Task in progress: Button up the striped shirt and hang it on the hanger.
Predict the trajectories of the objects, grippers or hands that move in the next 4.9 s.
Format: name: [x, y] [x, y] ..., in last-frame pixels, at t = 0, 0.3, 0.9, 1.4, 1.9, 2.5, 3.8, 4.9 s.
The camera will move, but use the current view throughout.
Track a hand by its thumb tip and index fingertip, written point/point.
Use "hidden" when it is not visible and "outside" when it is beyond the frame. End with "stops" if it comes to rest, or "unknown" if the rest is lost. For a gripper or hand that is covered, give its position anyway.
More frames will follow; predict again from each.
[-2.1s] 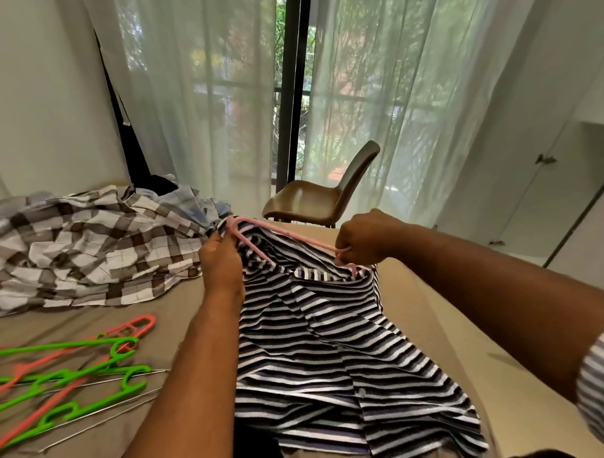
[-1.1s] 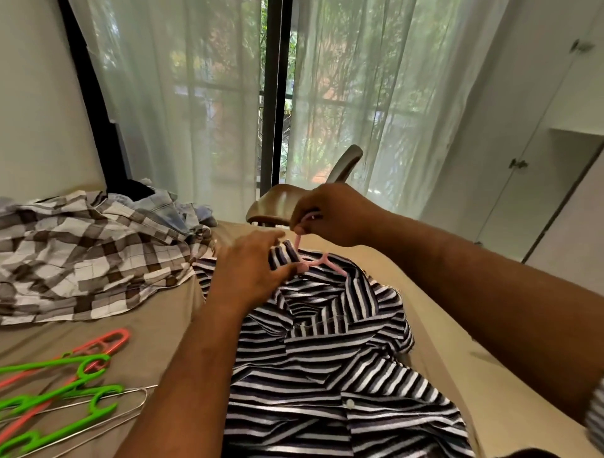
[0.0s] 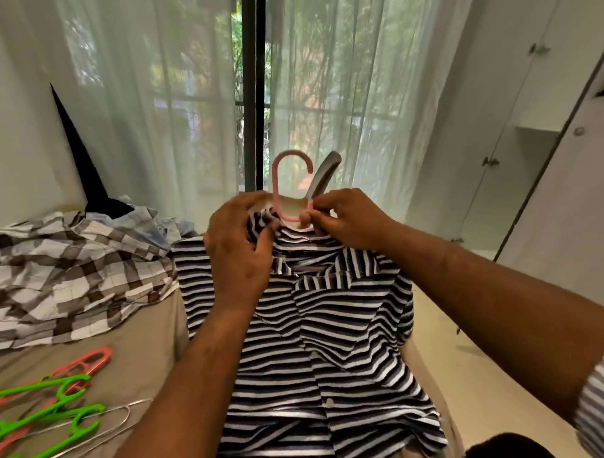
black and white striped shirt: [307, 340] [321, 253] [347, 189] [354, 166] [324, 296] [313, 358] [319, 355] [320, 360]
pink plastic hanger: [294, 220] [340, 80] outside outside [325, 190] [314, 276] [315, 281] [315, 281]
left hand: [276, 223]/[262, 197] [332, 296]/[313, 273] [248, 123]/[236, 117] [370, 172]/[320, 129] [332, 304]/[330, 307] [307, 350]/[313, 345] [314, 348]/[312, 347] [316, 346]/[314, 346]
right hand: [304, 213]/[310, 226] [347, 62]/[353, 83] outside outside [327, 179]/[334, 189] [323, 281]/[321, 282] [328, 348]/[326, 347] [320, 349]/[324, 339]

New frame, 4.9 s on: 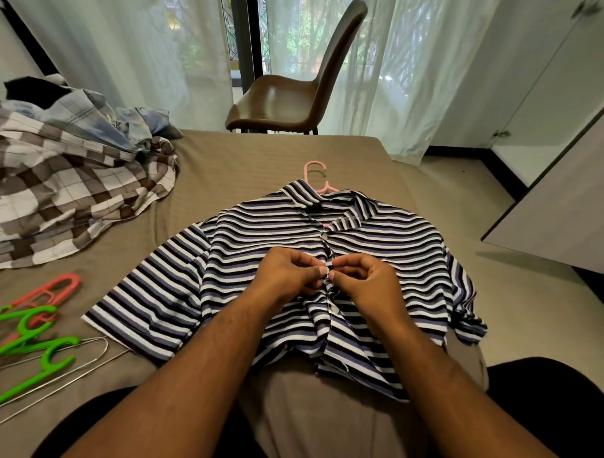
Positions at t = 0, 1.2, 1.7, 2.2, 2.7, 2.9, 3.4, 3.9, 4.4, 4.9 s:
black and white striped shirt: [327, 288] [326, 289] [325, 286] [327, 283] [322, 287] [324, 286] [321, 279] [373, 237] [558, 142] [587, 120]
pink plastic hanger: [324, 190] [324, 190] [324, 190] [324, 190] [322, 189] [319, 190] [321, 164] outside hidden hidden
left hand: [323, 273]/[321, 271] [320, 260]/[321, 263] [324, 258]/[314, 246] [327, 253]/[317, 241] [319, 256]/[333, 257] [331, 258]/[329, 255] [321, 243]/[318, 244] [275, 53]/[258, 14] unknown
right hand: [328, 276]/[333, 264] [328, 268]/[334, 257] [329, 265]/[333, 254] [336, 264]/[328, 258] [341, 187]/[338, 187] [325, 185]/[332, 183] [325, 160]/[332, 162] outside unknown

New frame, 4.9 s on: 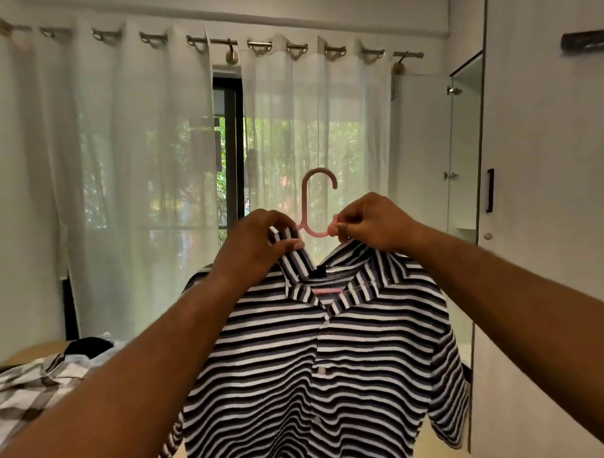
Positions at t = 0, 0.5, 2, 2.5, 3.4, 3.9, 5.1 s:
black and white striped shirt: [321, 368] [326, 363] [485, 235] [502, 239] [464, 223] [413, 206] [526, 162]
pink plastic hanger: [319, 237] [324, 244] [475, 160] [496, 157] [462, 159] [410, 169] [506, 121]
left hand: [303, 243]/[293, 226] [279, 250]/[281, 252] [469, 144]/[473, 156] [487, 138]/[492, 150] [458, 141]/[461, 149] [406, 154]/[409, 160] [473, 128]/[474, 124]
right hand: [330, 229]/[338, 238] [330, 236]/[338, 245] [504, 157]/[499, 155] [547, 158]/[539, 160] [502, 161]/[500, 163] [428, 168]/[430, 173] [509, 112]/[517, 110]

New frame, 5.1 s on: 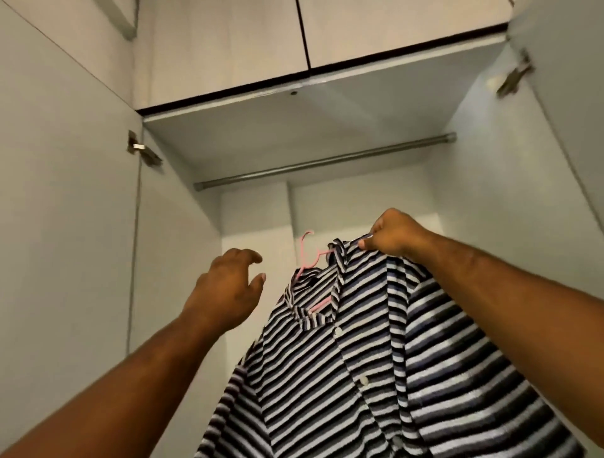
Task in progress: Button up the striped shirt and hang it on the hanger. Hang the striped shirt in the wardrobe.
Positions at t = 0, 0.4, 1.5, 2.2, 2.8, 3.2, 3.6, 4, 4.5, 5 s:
black and white striped shirt: [363, 378] [398, 304] [464, 236] [456, 246] [469, 252] [469, 252] hidden hidden hidden hidden
pink plastic hanger: [313, 264] [365, 223] [424, 170] [420, 165] [420, 165] hidden hidden hidden hidden hidden
left hand: [262, 273]/[257, 256] [295, 251]/[294, 238] [364, 244]/[361, 233] [365, 257]/[364, 245] [449, 278]/[450, 260] outside unknown
right hand: [356, 245]/[367, 245] [392, 210]/[404, 210] [452, 150]/[458, 138] [460, 156]/[473, 156] [536, 179]/[539, 181] outside unknown

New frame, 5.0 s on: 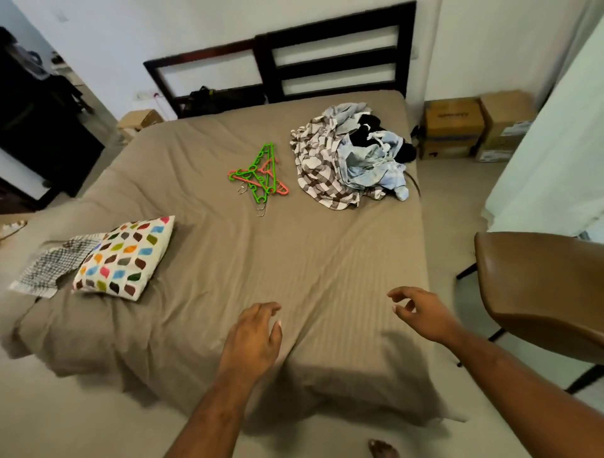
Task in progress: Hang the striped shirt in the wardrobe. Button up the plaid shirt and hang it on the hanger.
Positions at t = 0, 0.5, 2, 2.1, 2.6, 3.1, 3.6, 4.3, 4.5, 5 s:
brown and white plaid shirt: [319, 165] [319, 165] [319, 165] [319, 165] [319, 165] [321, 168] [270, 159] [252, 200] [259, 228] [207, 222]
left hand: [280, 320]/[278, 309] [249, 277]/[257, 266] [276, 191]/[287, 193] [287, 202]/[296, 204] [314, 195]/[319, 196] [320, 147]/[322, 141] [272, 135]/[271, 132] [270, 204]/[284, 170] [265, 228]/[269, 227] [203, 195]/[215, 207]
right hand: [397, 308]/[390, 297] [358, 299]/[358, 287] [307, 223]/[316, 211] [310, 232]/[319, 219] [305, 235]/[314, 227] [286, 215]/[293, 208] [268, 196]/[275, 186] [238, 201]/[236, 191] [221, 202]/[216, 194] [159, 211]/[166, 206]

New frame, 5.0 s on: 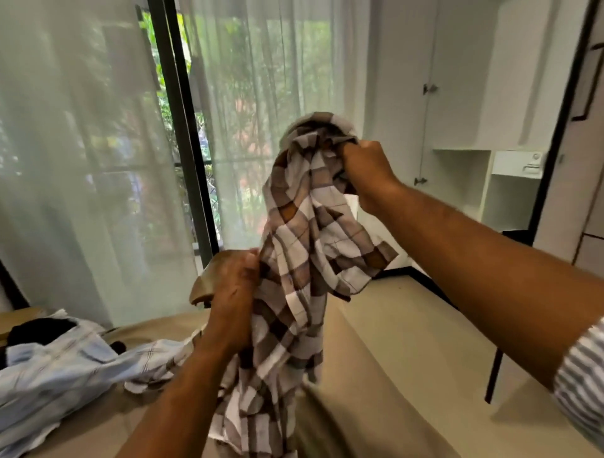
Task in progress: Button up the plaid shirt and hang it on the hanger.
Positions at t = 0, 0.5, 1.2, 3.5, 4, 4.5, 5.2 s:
brown and white plaid shirt: [293, 274] [292, 284] [381, 292] hidden [249, 320] [260, 344] [266, 380]
left hand: [255, 252]/[270, 254] [208, 210]/[217, 217] [248, 172]/[246, 195] unknown
right hand: [338, 148]/[329, 154] [352, 180]/[361, 173] [384, 131]/[380, 125] unknown

